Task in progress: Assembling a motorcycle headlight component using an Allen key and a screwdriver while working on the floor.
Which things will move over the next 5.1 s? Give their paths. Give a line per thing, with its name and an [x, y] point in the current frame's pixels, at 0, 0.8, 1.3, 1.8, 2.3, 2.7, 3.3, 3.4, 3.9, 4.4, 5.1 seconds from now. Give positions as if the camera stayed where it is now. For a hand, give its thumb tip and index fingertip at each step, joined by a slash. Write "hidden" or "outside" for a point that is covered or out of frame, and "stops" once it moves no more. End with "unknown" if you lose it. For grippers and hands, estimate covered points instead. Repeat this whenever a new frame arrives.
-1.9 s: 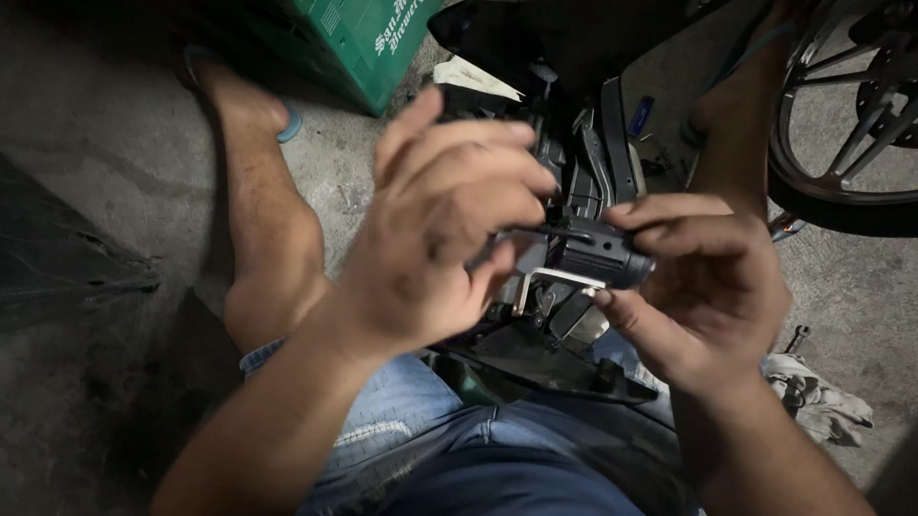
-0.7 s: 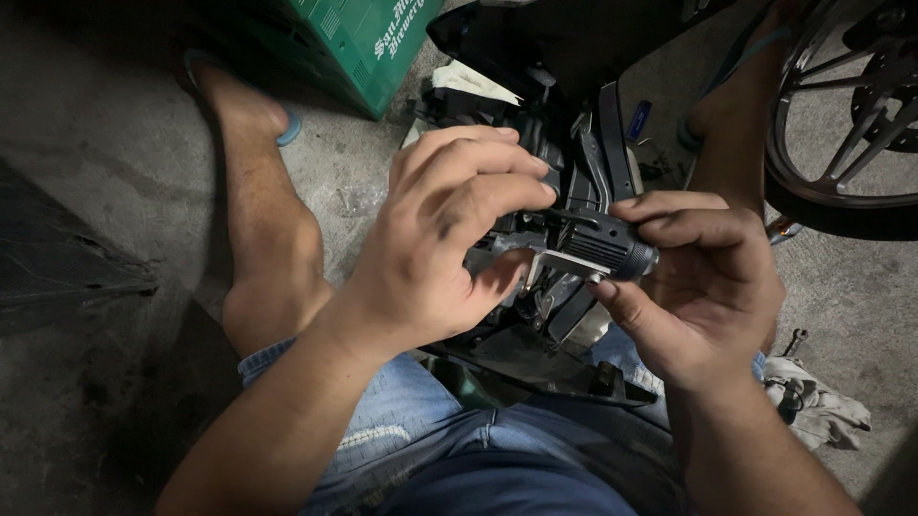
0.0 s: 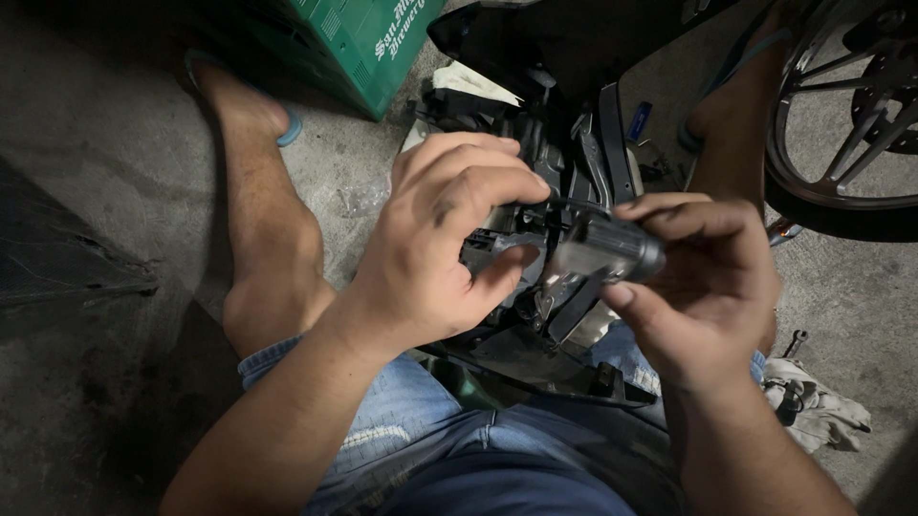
small black LED light with cable: [614, 247] [633, 229] [617, 223] [605, 236] [755, 271] [731, 250] [643, 250] [634, 245] [588, 244] [561, 209] [524, 180]
silver L-shaped bracket: [577, 261] [649, 186] [634, 177] [606, 211] [759, 250] [740, 231] [648, 236] [640, 233] [595, 234] [566, 187] [552, 166]
long silver Allen key: [649, 160] [649, 160] [649, 160] [649, 160] [649, 160] [649, 160] [649, 160] [649, 160] [649, 160] [637, 173] [598, 252]
left hand: [537, 250]/[533, 193] [529, 264]/[527, 160] [465, 185]/[478, 151] [592, 207]/[623, 213] [783, 224]/[766, 268] [757, 223]/[741, 244] [666, 231]/[662, 236] [659, 229]/[653, 233] [595, 235]/[601, 235] [558, 185]/[559, 179] [535, 188]/[539, 150]
right hand: [620, 284]/[670, 231] [679, 238]/[669, 233] [656, 239]/[655, 226] [747, 315]/[755, 296] [791, 417]/[790, 412] [666, 371]/[665, 365] [691, 254]/[687, 255] [705, 254]/[701, 252] [727, 192]/[736, 176] [648, 171]/[654, 173] [608, 246]/[606, 244]

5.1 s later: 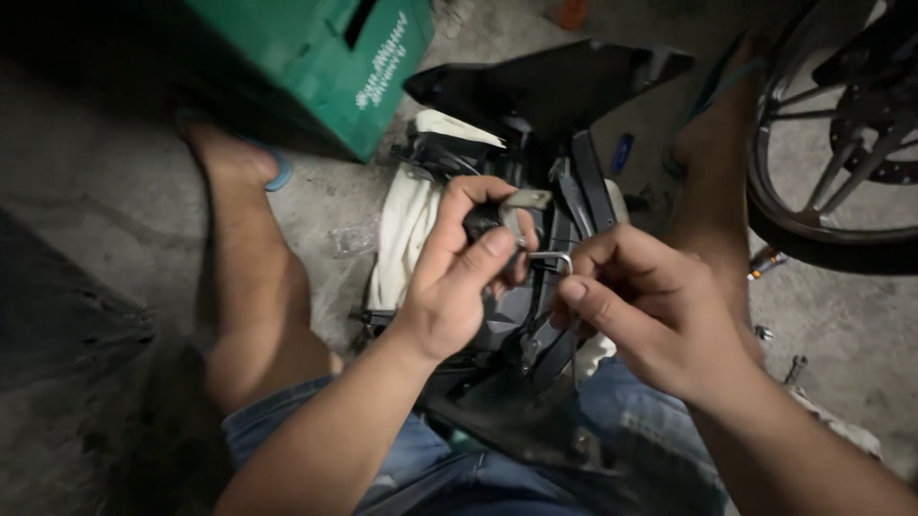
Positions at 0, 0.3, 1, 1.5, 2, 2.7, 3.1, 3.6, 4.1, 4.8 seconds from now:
small black LED light with cable: [492, 225] [469, 245] [471, 260] [477, 272] [494, 265] [490, 264] [510, 269] [528, 270] [532, 272] [542, 268]
silver L-shaped bracket: [519, 211] [514, 230] [499, 236] [494, 237] [503, 219] [496, 218] [515, 224] [531, 222] [535, 226] [548, 229]
long silver Allen key: [569, 294] [550, 304] [518, 282] [550, 250] [629, 216] [634, 228] [612, 204] [686, 264] [678, 233] [605, 152]
left hand: [502, 235]/[507, 193] [487, 266]/[488, 210] [474, 257]/[477, 239] [467, 235]/[495, 234] [478, 227]/[503, 220] [472, 231]/[487, 216] [489, 232]/[510, 225] [504, 240]/[525, 220] [507, 235]/[533, 225] [517, 236]/[542, 231]
right hand: [578, 290]/[577, 287] [561, 300]/[560, 296] [526, 349]/[536, 308] [567, 234]/[545, 215] [611, 212]/[618, 194] [600, 231]/[607, 202] [584, 216]/[709, 135] [804, 296]/[714, 223] [647, 242]/[691, 211] [590, 249]/[608, 214]

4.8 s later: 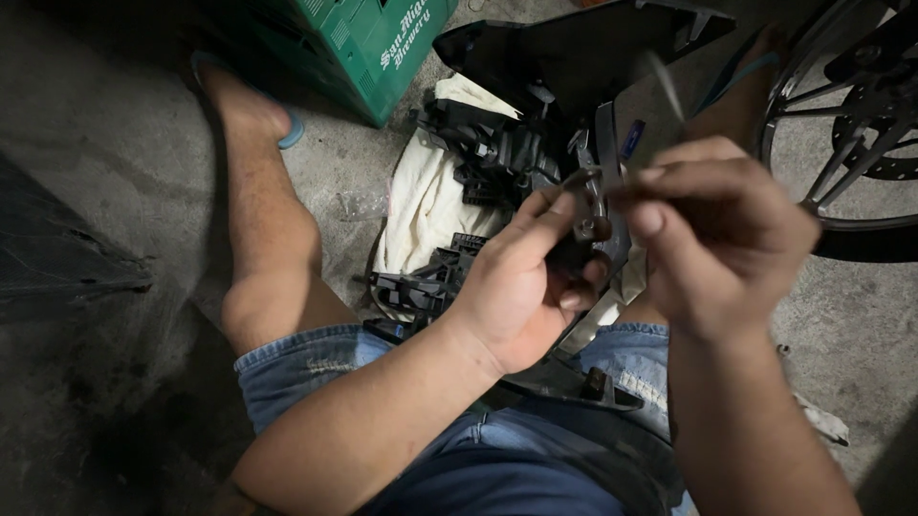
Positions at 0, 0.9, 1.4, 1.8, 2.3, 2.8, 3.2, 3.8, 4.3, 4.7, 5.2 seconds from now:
small black LED light with cable: [581, 232] [502, 188] [490, 197] [397, 185] [385, 213] [401, 225] [435, 265] [550, 273] [628, 307] [685, 326] [551, 280]
silver L-shaped bracket: [585, 198] [546, 182] [527, 174] [424, 174] [404, 219] [422, 212] [434, 207] stops
long silver Allen key: [671, 107] [523, 116] [545, 126] [587, 166] [585, 204] [510, 269] [499, 257] [732, 254] [819, 376] [774, 476] [824, 437]
left hand: [560, 200]/[583, 198] [526, 181]/[526, 165] [520, 200]/[506, 173] [417, 186]/[414, 170] [401, 221]/[391, 202] [405, 222]/[415, 197] [439, 276]/[445, 241] [546, 291]/[563, 250] [623, 317]/[637, 274] [677, 337]/[702, 285] [575, 246]/[568, 242]
right hand: [639, 207]/[660, 173] [537, 193]/[581, 166] [556, 217]/[574, 198] [579, 232]/[576, 211] [587, 258]/[581, 246] [538, 287]/[542, 269] [536, 283]/[539, 270] [704, 324]/[703, 316] [803, 389]/[785, 422] [769, 472]/[748, 469] [797, 434]/[785, 426]

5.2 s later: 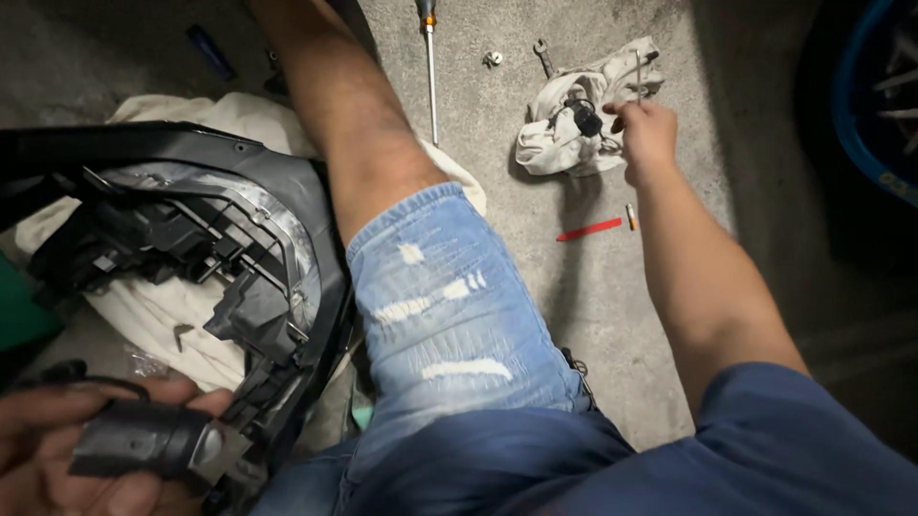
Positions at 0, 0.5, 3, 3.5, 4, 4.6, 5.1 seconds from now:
small black LED light with cable: [148, 440] [162, 413] outside outside outside [52, 381] [85, 358]
long silver Allen key: [638, 83] [613, 41] outside hidden hidden [532, 22] [275, 32]
left hand: [93, 419]/[141, 368] [127, 377]/[174, 365] outside outside outside [72, 393]/[24, 351] [98, 368]/[63, 338]
right hand: [620, 108]/[609, 111] [604, 64]/[590, 73] outside/[11, 384] unknown

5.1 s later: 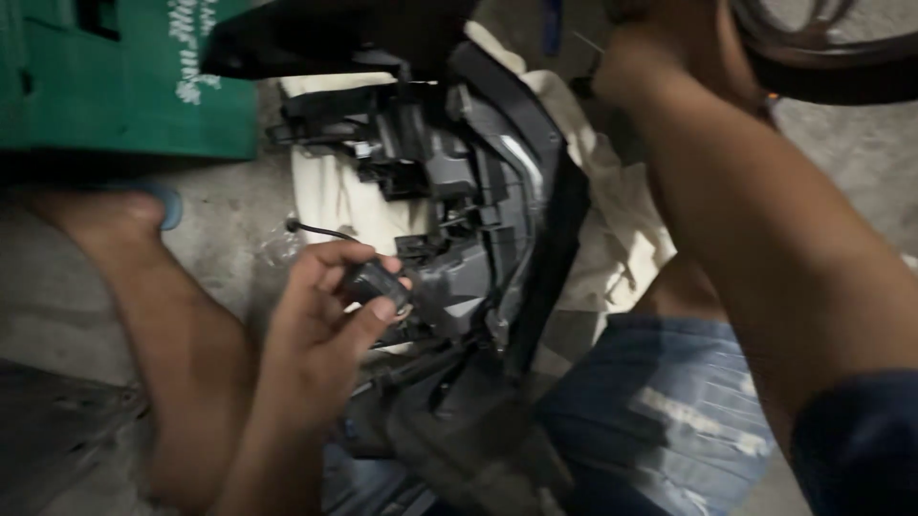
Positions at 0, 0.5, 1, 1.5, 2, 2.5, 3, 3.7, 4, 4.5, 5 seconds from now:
small black LED light with cable: [377, 288] [367, 289] [309, 354] [299, 390] [313, 381] [345, 375] [361, 377] [361, 374] [344, 369] [321, 366] [297, 363]
long silver Allen key: [591, 46] [619, 87] [682, 179] [550, 217] [594, 57] [591, 75] [443, 304] [472, 303] [495, 304] [499, 292] [487, 296]
small metal wrench: hidden hidden [596, 246] [493, 277] [579, 104] hidden hidden hidden [506, 342] [502, 336] [492, 339]
left hand: [386, 306]/[366, 257] [374, 314]/[351, 255] [337, 379]/[295, 316] [334, 411]/[289, 356] [340, 399]/[305, 347] [360, 393]/[339, 344] [371, 395]/[354, 352] [374, 393]/[352, 352] [358, 384]/[330, 349] [280, 372]/[290, 369] [289, 370]/[294, 358]
right hand: [608, 74]/[618, 60] [646, 67]/[655, 27] [629, 240]/[629, 233] [512, 273]/[516, 264] [604, 100]/[628, 81] [604, 140]/[628, 118] [477, 332]/[470, 305] [494, 346]/[507, 326] [511, 347]/[532, 338] [499, 346]/[526, 329] [487, 344]/[517, 340]

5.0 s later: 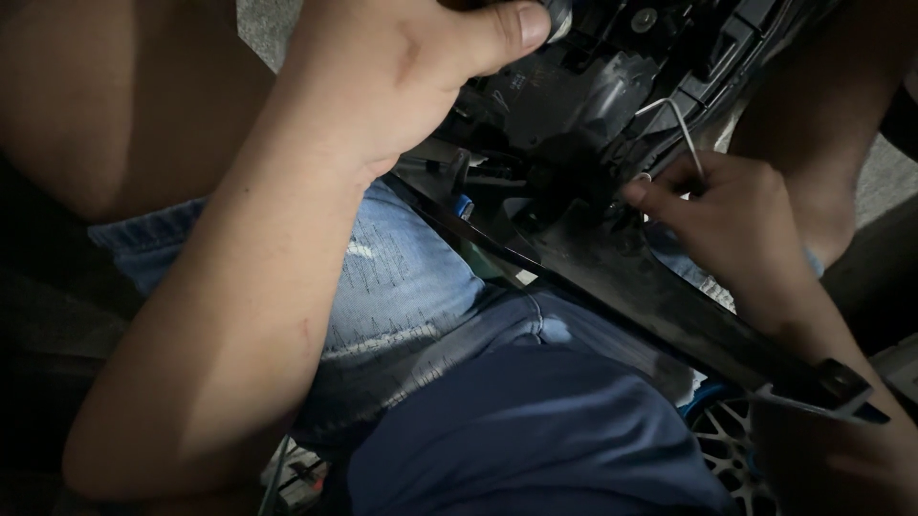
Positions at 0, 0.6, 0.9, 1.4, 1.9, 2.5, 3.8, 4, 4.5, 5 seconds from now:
small black LED light with cable: [545, 17] [526, 27] [523, 24] [523, 21] [519, 21] [526, 19] stops
long silver Allen key: [687, 139] [654, 146] [697, 114] [669, 130] [693, 120] [718, 105] [671, 135] [670, 134] [744, 100] [737, 104]
small metal wrench: [631, 188] [606, 209] [622, 188] [611, 201] [618, 194] [633, 180] [613, 203] [612, 204] [643, 180] [640, 181]
left hand: [541, 17]/[524, 5] [536, 38]/[517, 27] [533, 44]/[515, 22] [538, 49]/[520, 17] [537, 49]/[517, 19] [542, 45]/[521, 18] [544, 51]/[531, 5] stops
right hand: [634, 189]/[658, 204] [610, 195]/[645, 199] [642, 166]/[672, 183] [627, 178]/[649, 192] [639, 165]/[667, 180] [663, 161]/[689, 174] [622, 183]/[650, 195] [620, 185]/[649, 196] [675, 150]/[703, 167] [670, 160]/[701, 177]

